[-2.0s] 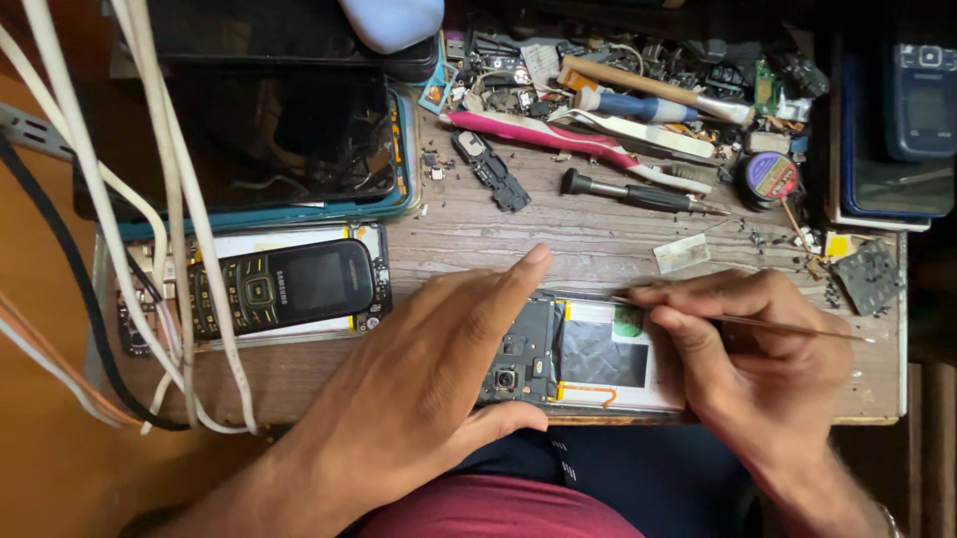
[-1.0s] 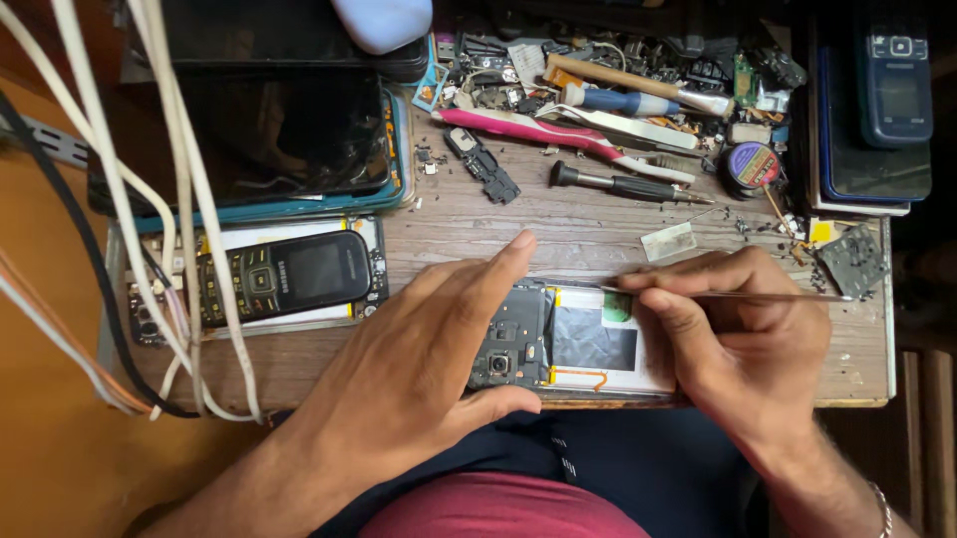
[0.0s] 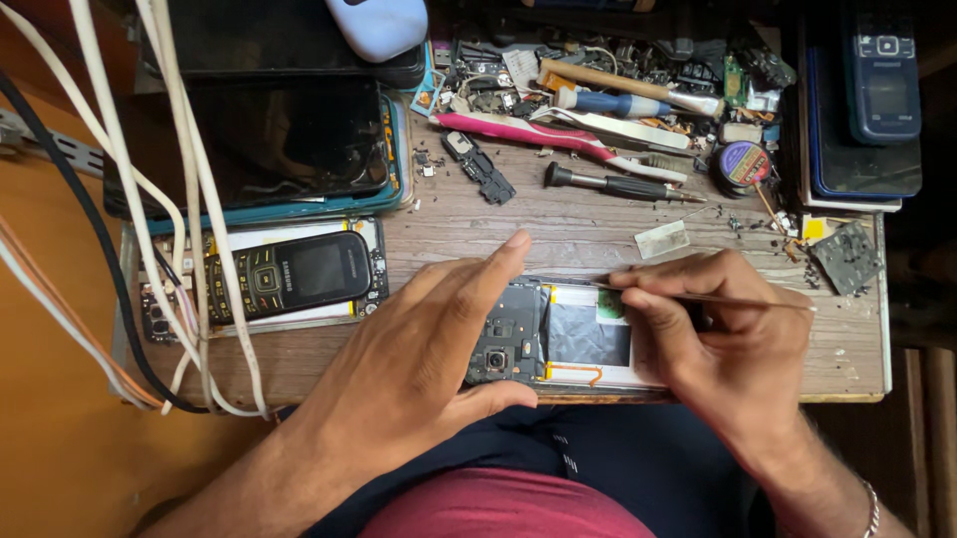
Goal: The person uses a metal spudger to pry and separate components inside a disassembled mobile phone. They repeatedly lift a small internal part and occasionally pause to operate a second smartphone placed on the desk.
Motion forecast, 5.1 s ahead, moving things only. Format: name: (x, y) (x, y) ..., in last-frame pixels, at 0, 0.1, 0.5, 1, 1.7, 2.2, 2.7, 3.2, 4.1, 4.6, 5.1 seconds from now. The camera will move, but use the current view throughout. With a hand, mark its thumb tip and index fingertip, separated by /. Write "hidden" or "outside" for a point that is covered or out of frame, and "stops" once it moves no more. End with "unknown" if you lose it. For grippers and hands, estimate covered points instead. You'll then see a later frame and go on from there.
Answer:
thin metal tweezers (prying tool): (706, 299) (705, 301) (695, 293) (717, 283) (707, 292) (700, 295) (703, 288) (689, 296) (707, 294) (703, 275) (712, 288)
left hand: (527, 411)/(512, 242) (527, 411)/(513, 242) (531, 410)/(518, 243) (528, 411)/(512, 243) (526, 406)/(512, 234) (529, 404)/(516, 237) (525, 405)/(512, 238) (528, 402)/(516, 236) (531, 405)/(519, 236) (530, 402)/(513, 233) (548, 398)/(531, 236)
right hand: (639, 291)/(652, 287) (636, 292)/(650, 290) (633, 293)/(644, 283) (648, 283)/(664, 279) (639, 285)/(651, 280) (636, 291)/(642, 282) (637, 284)/(652, 282) (632, 288)/(635, 278) (638, 286)/(648, 280) (641, 277)/(654, 269) (648, 287)/(663, 276)

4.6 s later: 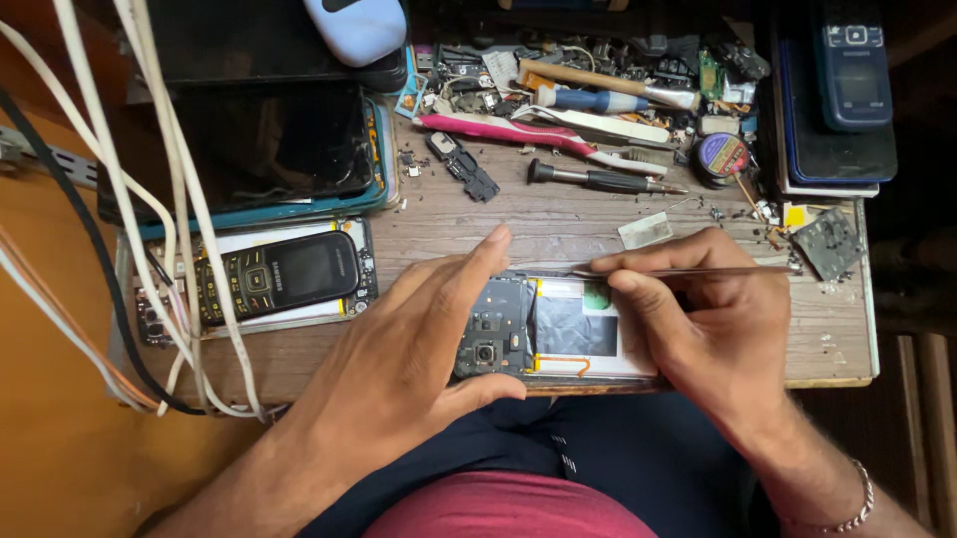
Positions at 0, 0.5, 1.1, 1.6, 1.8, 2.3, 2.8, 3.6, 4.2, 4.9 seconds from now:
thin metal tweezers (prying tool): (683, 271) (693, 283) (686, 282) (698, 275) (701, 272) (708, 273) (658, 500) hidden hidden hidden
left hand: (518, 402)/(493, 236) (535, 396)/(511, 238) (573, 294)/(563, 287) (569, 292)/(560, 284) (568, 290)/(559, 282) (572, 277)/(559, 275) (672, 230)/(644, 229) (779, 276)/(792, 278) (552, 248)/(529, 241) (533, 401)/(496, 237)
right hand: (623, 275)/(637, 267) (631, 285)/(646, 273) (627, 286)/(645, 272) (634, 281)/(654, 263) (637, 277)/(656, 259) (643, 278)/(663, 260) (582, 414)/(596, 406) (581, 501)/(606, 491) (631, 356)/(652, 337) (633, 276)/(639, 268)

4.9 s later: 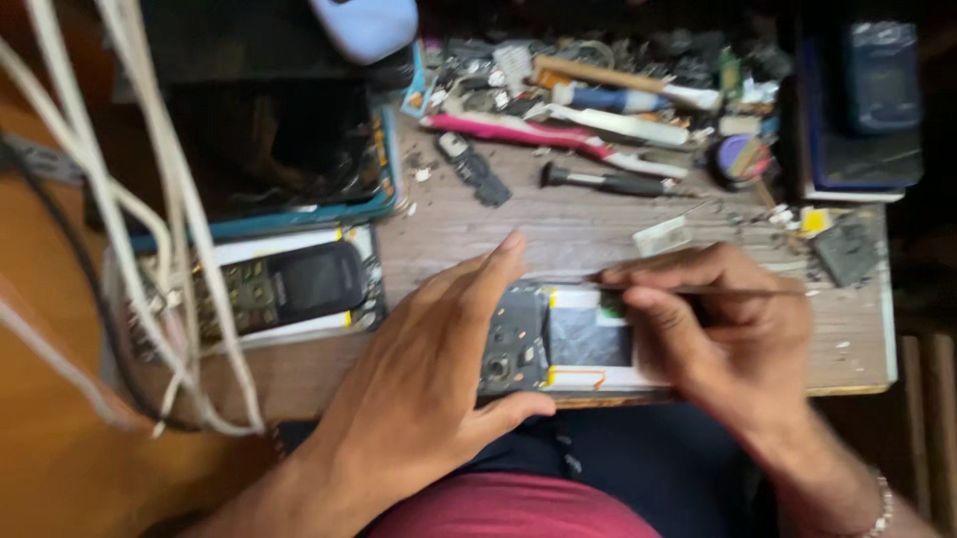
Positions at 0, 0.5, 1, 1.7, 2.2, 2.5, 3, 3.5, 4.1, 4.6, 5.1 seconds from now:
thin metal tweezers (prying tool): hidden (653, 349) (661, 342) (693, 306) (688, 300) (685, 300) (672, 302) (669, 305) (688, 307) (928, 404) outside
right hand: (637, 290)/(643, 282) (626, 344)/(635, 354) (632, 347)/(627, 340) (630, 302)/(635, 293) (624, 302)/(627, 290) (623, 301)/(629, 290) (616, 306)/(615, 292) (613, 309)/(612, 296) (635, 310)/(643, 288) (833, 364)/(864, 344) (925, 370)/outside

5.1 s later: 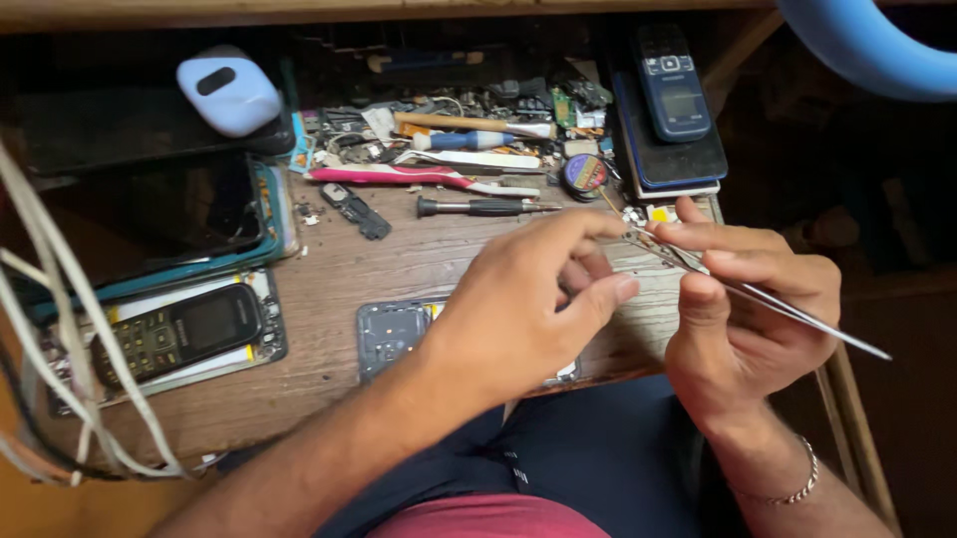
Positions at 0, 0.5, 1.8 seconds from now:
thin metal tweezers (prying tool): (763, 299) (796, 293) (553, 266)
left hand: (625, 290)/(613, 240) (606, 229)/(580, 225) (424, 402)/(373, 244)
right hand: (693, 276)/(731, 259) (709, 263)/(743, 251) (506, 276)/(513, 269)

